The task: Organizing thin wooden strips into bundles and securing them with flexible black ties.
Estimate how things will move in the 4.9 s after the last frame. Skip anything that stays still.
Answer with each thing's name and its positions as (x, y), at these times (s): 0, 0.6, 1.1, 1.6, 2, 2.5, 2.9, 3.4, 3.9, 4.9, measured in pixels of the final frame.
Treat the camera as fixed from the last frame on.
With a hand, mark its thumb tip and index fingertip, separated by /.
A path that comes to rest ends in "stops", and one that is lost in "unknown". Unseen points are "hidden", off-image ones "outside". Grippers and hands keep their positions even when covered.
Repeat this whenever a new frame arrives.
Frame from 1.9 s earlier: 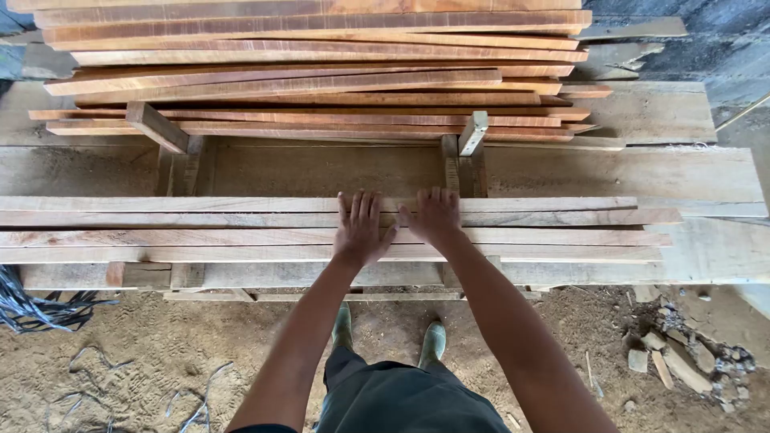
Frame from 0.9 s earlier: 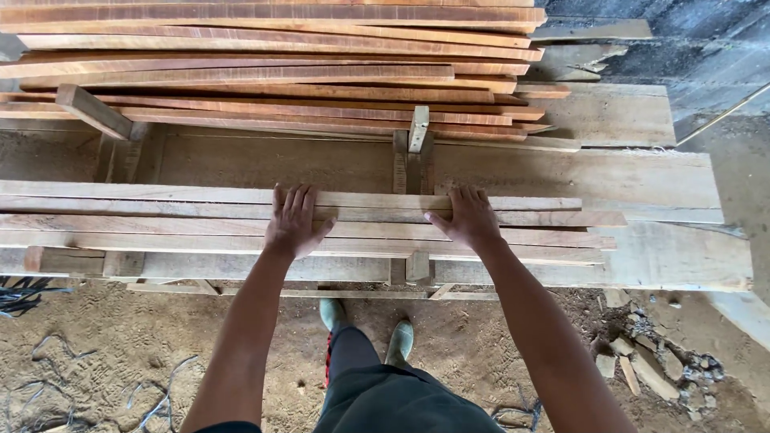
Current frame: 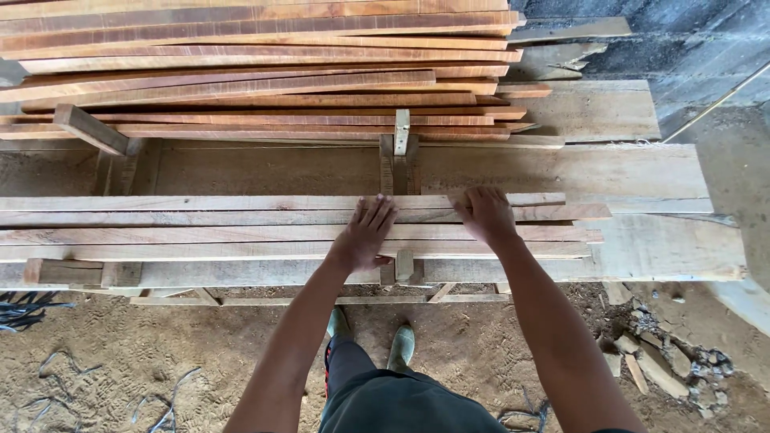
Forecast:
bundle of pale wooden strips: (249, 227) (254, 223) (252, 227) (253, 227) (251, 227) (247, 225) (242, 226) (232, 228) (223, 228) (217, 228)
left hand: (387, 262)/(396, 209) (387, 261)/(398, 209) (387, 261)/(395, 208) (388, 261)/(397, 209) (388, 260)/(397, 209) (388, 260)/(395, 208) (318, 260)/(323, 206) (246, 263)/(229, 206) (238, 263)/(222, 206) (191, 264)/(182, 204)
right hand: (454, 206)/(469, 204) (451, 205)/(472, 202) (460, 274)/(443, 204) (456, 267)/(444, 205) (447, 225)/(450, 193) (396, 208)/(411, 195) (391, 210)/(415, 198) (263, 217)/(292, 205) (237, 213)/(267, 198) (235, 203)/(266, 203)

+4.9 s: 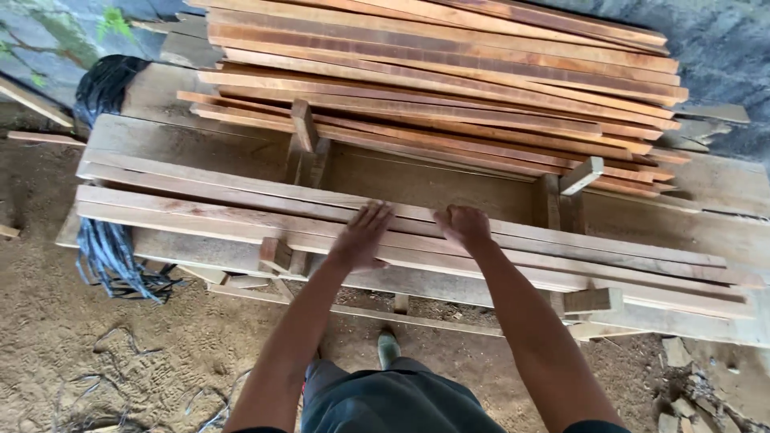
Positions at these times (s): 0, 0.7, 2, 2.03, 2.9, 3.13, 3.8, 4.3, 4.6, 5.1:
bundle of pale wooden strips: (411, 238) (392, 238) (373, 235) (373, 233) (377, 240) (368, 236) (347, 231) (333, 226) stops
left hand: (381, 268)/(393, 212) (334, 232)/(330, 203) (232, 185)/(230, 183) (232, 186)/(230, 183) (229, 191)/(231, 189) (206, 185)/(211, 185) (182, 177)/(180, 184) (178, 174)/(178, 181) (176, 176)/(176, 184) (54, 152)/(81, 143)
right hand: (435, 218)/(450, 221) (331, 195)/(345, 211) (328, 199)/(342, 209) (328, 198)/(341, 206) (329, 202)/(345, 218) (326, 199)/(340, 213) (275, 197)/(297, 195) (201, 193)/(236, 193) (195, 192)/(234, 195) (202, 192)/(235, 191)

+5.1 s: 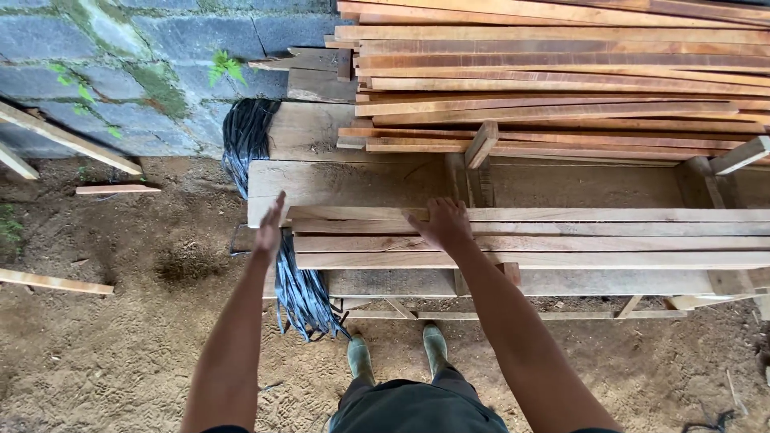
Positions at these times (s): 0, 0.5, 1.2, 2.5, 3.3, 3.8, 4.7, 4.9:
bundle of pale wooden strips: (577, 238) (572, 240) (570, 241) (566, 228) (569, 226) stops
black plastic tie: hidden hidden hidden hidden (285, 251) (346, 245) (450, 328) (492, 296)
left hand: (276, 202)/(286, 188) (287, 214)/(296, 201) (331, 225)/(334, 199) (319, 260)/(321, 245) (292, 254)/(298, 255) (349, 275)/(351, 275) (418, 288)/(431, 297) (463, 268)/(471, 279)
right hand: (410, 219)/(430, 213) (412, 220)/(424, 211) (412, 219)/(422, 210) (401, 248)/(415, 215) (397, 250)/(418, 217) (392, 249)/(413, 227) (435, 331)/(424, 329) (484, 308)/(478, 311)

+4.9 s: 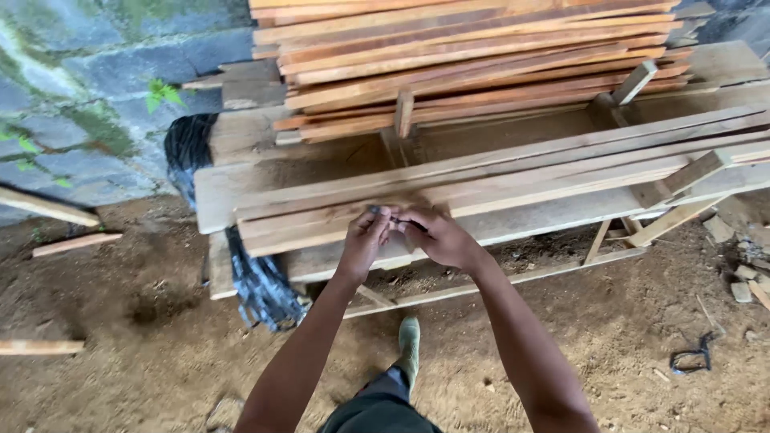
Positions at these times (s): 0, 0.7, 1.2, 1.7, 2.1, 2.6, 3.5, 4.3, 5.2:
black plastic tie: (413, 224) (492, 143) (481, 144) (523, 80) (572, 121) (549, 149) (533, 132) (468, 141) (503, 154)
left hand: (385, 208)/(397, 219) (395, 129)/(405, 133) (453, 138)/(457, 144) (493, 97)/(487, 84) (474, 141)/(472, 141) (470, 129)/(463, 134) (450, 137)/(446, 142) (487, 223)/(490, 224) (454, 247)/(452, 241)
right hand: (404, 232)/(398, 235) (549, 152)/(549, 152) (474, 137)/(465, 135) (541, 102)/(534, 108) (628, 94)/(624, 92) (621, 107)/(594, 123) (538, 132)/(535, 131) (501, 127)/(495, 129) (499, 145)/(498, 149)

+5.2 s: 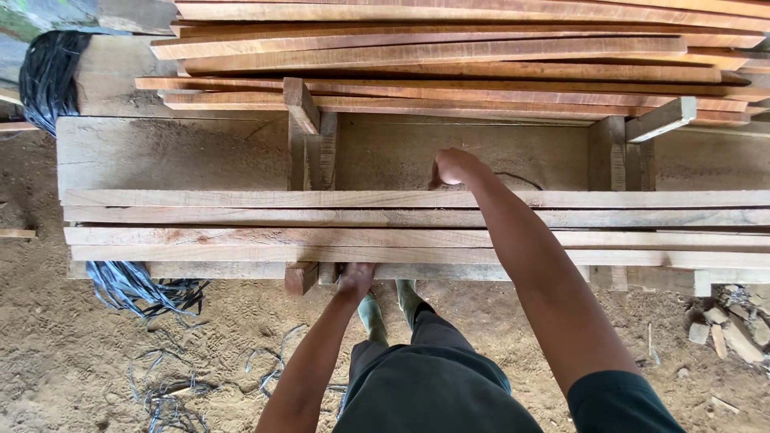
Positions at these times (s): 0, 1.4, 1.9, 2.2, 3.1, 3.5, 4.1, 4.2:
black plastic tie: (455, 183) (393, 223) (376, 226) (372, 237) (374, 257) (371, 248) stops
left hand: (374, 271)/(375, 263) (360, 317)/(364, 312) (347, 328)/(350, 320) (372, 299)/(368, 288) (368, 277)/(374, 265) (377, 212)/(378, 213) (372, 211)/(373, 205) (368, 206)/(367, 200)
right hand: (441, 181)/(442, 182) (387, 250)/(384, 238) (384, 263)/(375, 248) (386, 310)/(376, 289) (372, 240)/(364, 238) (377, 201)/(372, 195) stops

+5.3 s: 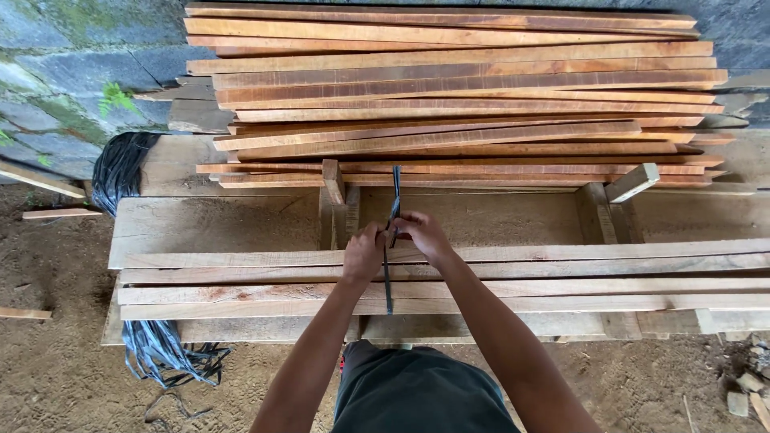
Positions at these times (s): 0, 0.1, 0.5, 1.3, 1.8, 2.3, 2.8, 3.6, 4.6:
left hand: (384, 232)/(382, 233) (385, 231)/(383, 233) (394, 231)/(392, 231) (399, 241)/(399, 249) (391, 232)/(391, 249) (388, 233)/(382, 255) (387, 226)/(389, 240) (385, 231)/(387, 239) (387, 239)/(381, 249)
right hand: (393, 221)/(393, 217) (394, 225)/(394, 216) (403, 229)/(396, 223) (409, 234)/(417, 240) (404, 237)/(415, 248) (404, 235)/(398, 230) (402, 242)/(395, 234) (394, 214)/(399, 222) (405, 211)/(407, 220)

